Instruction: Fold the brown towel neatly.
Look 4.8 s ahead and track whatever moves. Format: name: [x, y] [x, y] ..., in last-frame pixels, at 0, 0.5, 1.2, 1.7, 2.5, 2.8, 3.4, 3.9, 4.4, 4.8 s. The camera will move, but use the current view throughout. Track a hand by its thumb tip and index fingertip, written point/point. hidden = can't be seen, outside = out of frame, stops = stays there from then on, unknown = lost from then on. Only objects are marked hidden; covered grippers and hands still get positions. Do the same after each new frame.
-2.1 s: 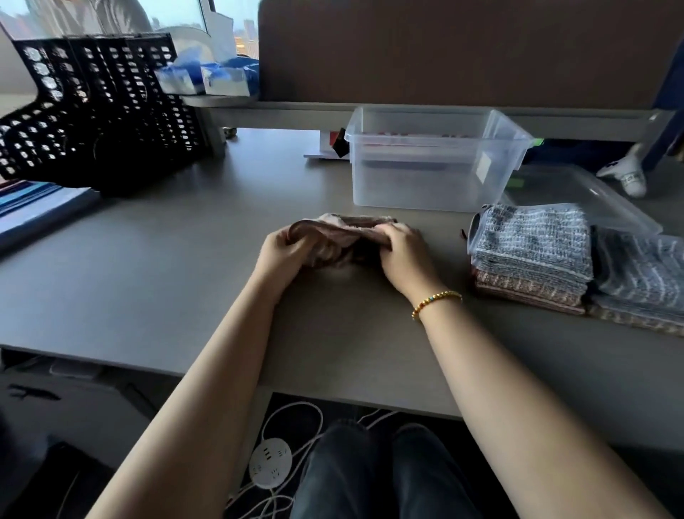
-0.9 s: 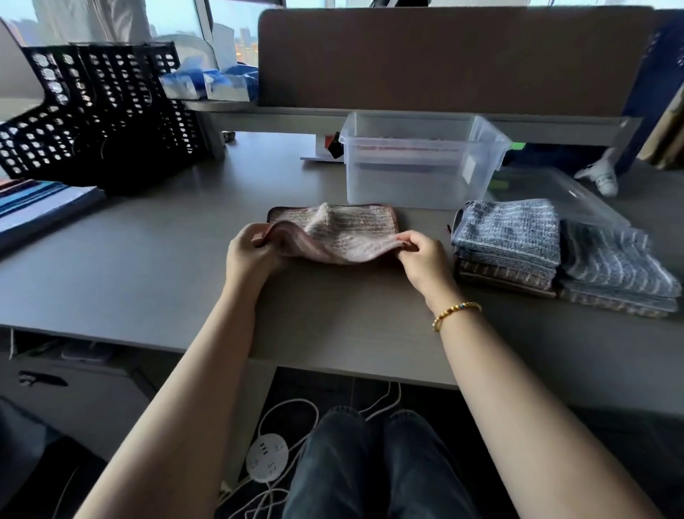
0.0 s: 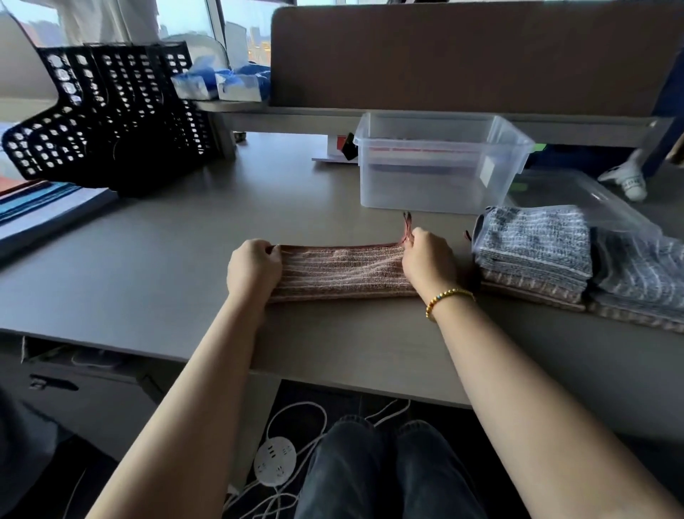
brown striped towel: [342, 272] [344, 269] [345, 268] [351, 270] [376, 270] [389, 270] [401, 270] [399, 280] [387, 267] [388, 262]
left hand: [274, 244]/[272, 257] [272, 244]/[279, 246] [279, 246]/[284, 244] [316, 231]/[304, 225] [331, 262]/[353, 246] [338, 279]/[360, 264] [369, 245]/[348, 271] [369, 254]/[363, 258] [364, 240]/[359, 240] [368, 235]/[367, 234]
right hand: [414, 240]/[414, 246] [415, 234]/[412, 239] [424, 235]/[420, 239] [429, 240]/[414, 230] [427, 260]/[407, 235] [442, 282]/[413, 243] [416, 249]/[411, 253] [427, 248]/[437, 274] [417, 228]/[418, 239] [427, 243]/[430, 228]

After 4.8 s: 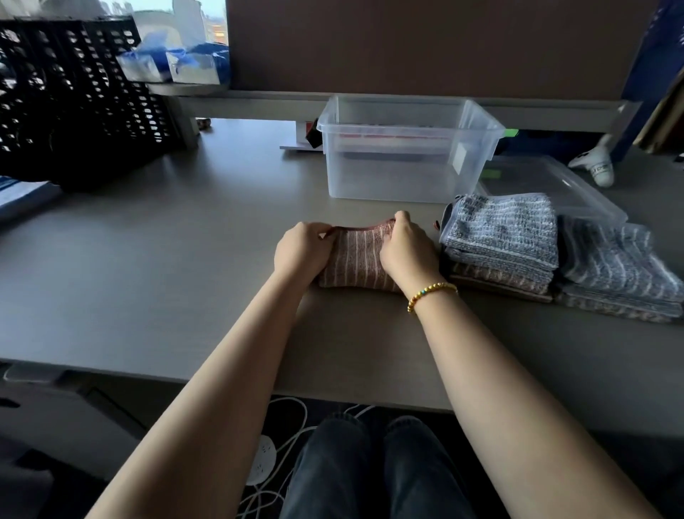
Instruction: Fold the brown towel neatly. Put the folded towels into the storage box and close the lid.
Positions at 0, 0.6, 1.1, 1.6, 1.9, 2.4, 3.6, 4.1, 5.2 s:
brown striped towel: [356, 257] [357, 265] [364, 266] [363, 263] [358, 264] [363, 262] [365, 262] [363, 234] [649, 240]
left hand: [333, 228]/[334, 227] [336, 228]/[341, 222] [347, 231]/[341, 223] [335, 230]/[337, 231] [346, 239]/[338, 230] [339, 251]/[319, 282] [334, 245]/[323, 256] [334, 238]/[307, 239] [564, 237]/[565, 234]
right hand: [395, 235]/[398, 219] [399, 238]/[404, 226] [409, 248]/[403, 246] [410, 245]/[403, 243] [378, 250]/[387, 239] [405, 247]/[414, 249] [403, 247]/[416, 263] [383, 224]/[378, 226] [677, 233]/[668, 247]

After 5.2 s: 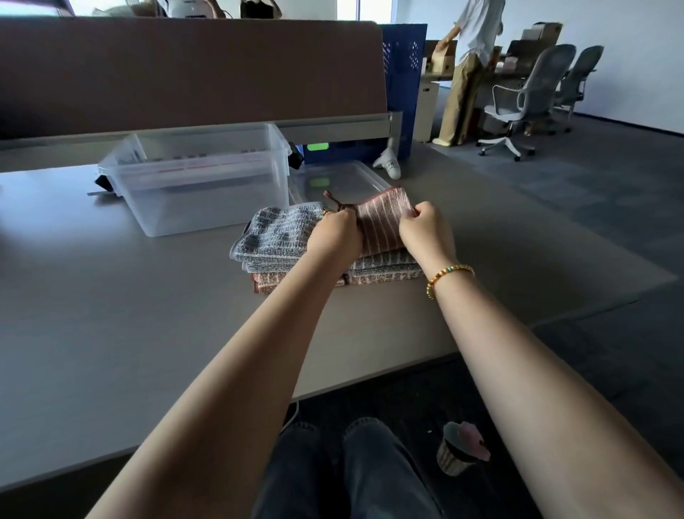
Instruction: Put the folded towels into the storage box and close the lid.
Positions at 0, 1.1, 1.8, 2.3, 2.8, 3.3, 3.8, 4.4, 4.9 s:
brown striped towel: [381, 222] [336, 112] [169, 41] [186, 167] [191, 188] [188, 180] [175, 180] stops
towel stack with dark gray striped top: [383, 265] [330, 162] [167, 69] hidden hidden hidden [175, 206] stops
towel stack with blue-gray knit top: [280, 245] [280, 245] [280, 245] [280, 245] [280, 245] [280, 245] [280, 245] [291, 227] [239, 73]
left hand: [343, 230]/[348, 227] [309, 112]/[313, 141] [142, 48]/[144, 65] [162, 167]/[152, 178] [163, 184]/[146, 165] [159, 177]/[173, 186] [266, 196]/[237, 217] [288, 200]/[287, 229] [227, 38]/[228, 86]
right hand: [409, 210]/[409, 221] [354, 122]/[351, 127] [198, 47]/[210, 72] [209, 179]/[202, 175] [205, 202]/[215, 212] [215, 176]/[210, 183] [312, 160]/[306, 159] [320, 171]/[311, 240] [239, 23]/[258, 81]

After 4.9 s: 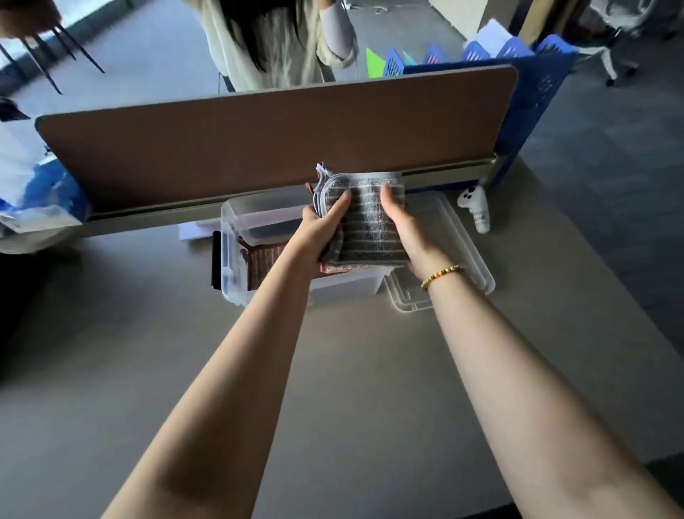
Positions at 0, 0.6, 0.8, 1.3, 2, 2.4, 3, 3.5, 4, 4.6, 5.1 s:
towel stack with blue-gray knit top: [363, 219] [339, 246] [343, 258] [340, 257] [338, 255] [346, 257] stops
clear plastic lid: [444, 249] [444, 249] [444, 249] [444, 249] [444, 249] [444, 249] [444, 272] [504, 244] [488, 175] [305, 223] [308, 244]
left hand: [356, 188]/[343, 208] [322, 237]/[308, 240] [329, 251]/[309, 247] [320, 265]/[306, 232] [307, 272]/[308, 271] [398, 251]/[399, 253] [390, 305]/[406, 285] [442, 284]/[434, 262] [411, 222]/[405, 233] [210, 235]/[211, 252] [225, 253]/[232, 268]
right hand: [375, 180]/[373, 197] [349, 234]/[357, 233] [358, 251]/[363, 247] [364, 236]/[358, 235] [364, 242]/[357, 244] [442, 311]/[436, 294] [463, 313]/[454, 311] [575, 244]/[575, 236] outside [392, 219]/[395, 203] [386, 236]/[388, 222]

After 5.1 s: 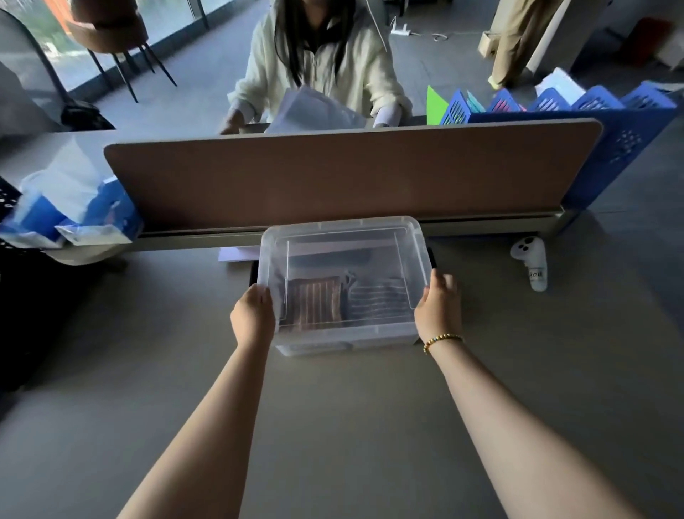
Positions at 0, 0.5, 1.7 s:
clear plastic lid: [344, 280] [349, 305] [351, 310]
left hand: [260, 288]/[265, 305] [255, 321]/[262, 321] [300, 316]/[254, 320]
right hand: [431, 289]/[434, 273] [437, 303]/[443, 283] [416, 302]/[439, 317]

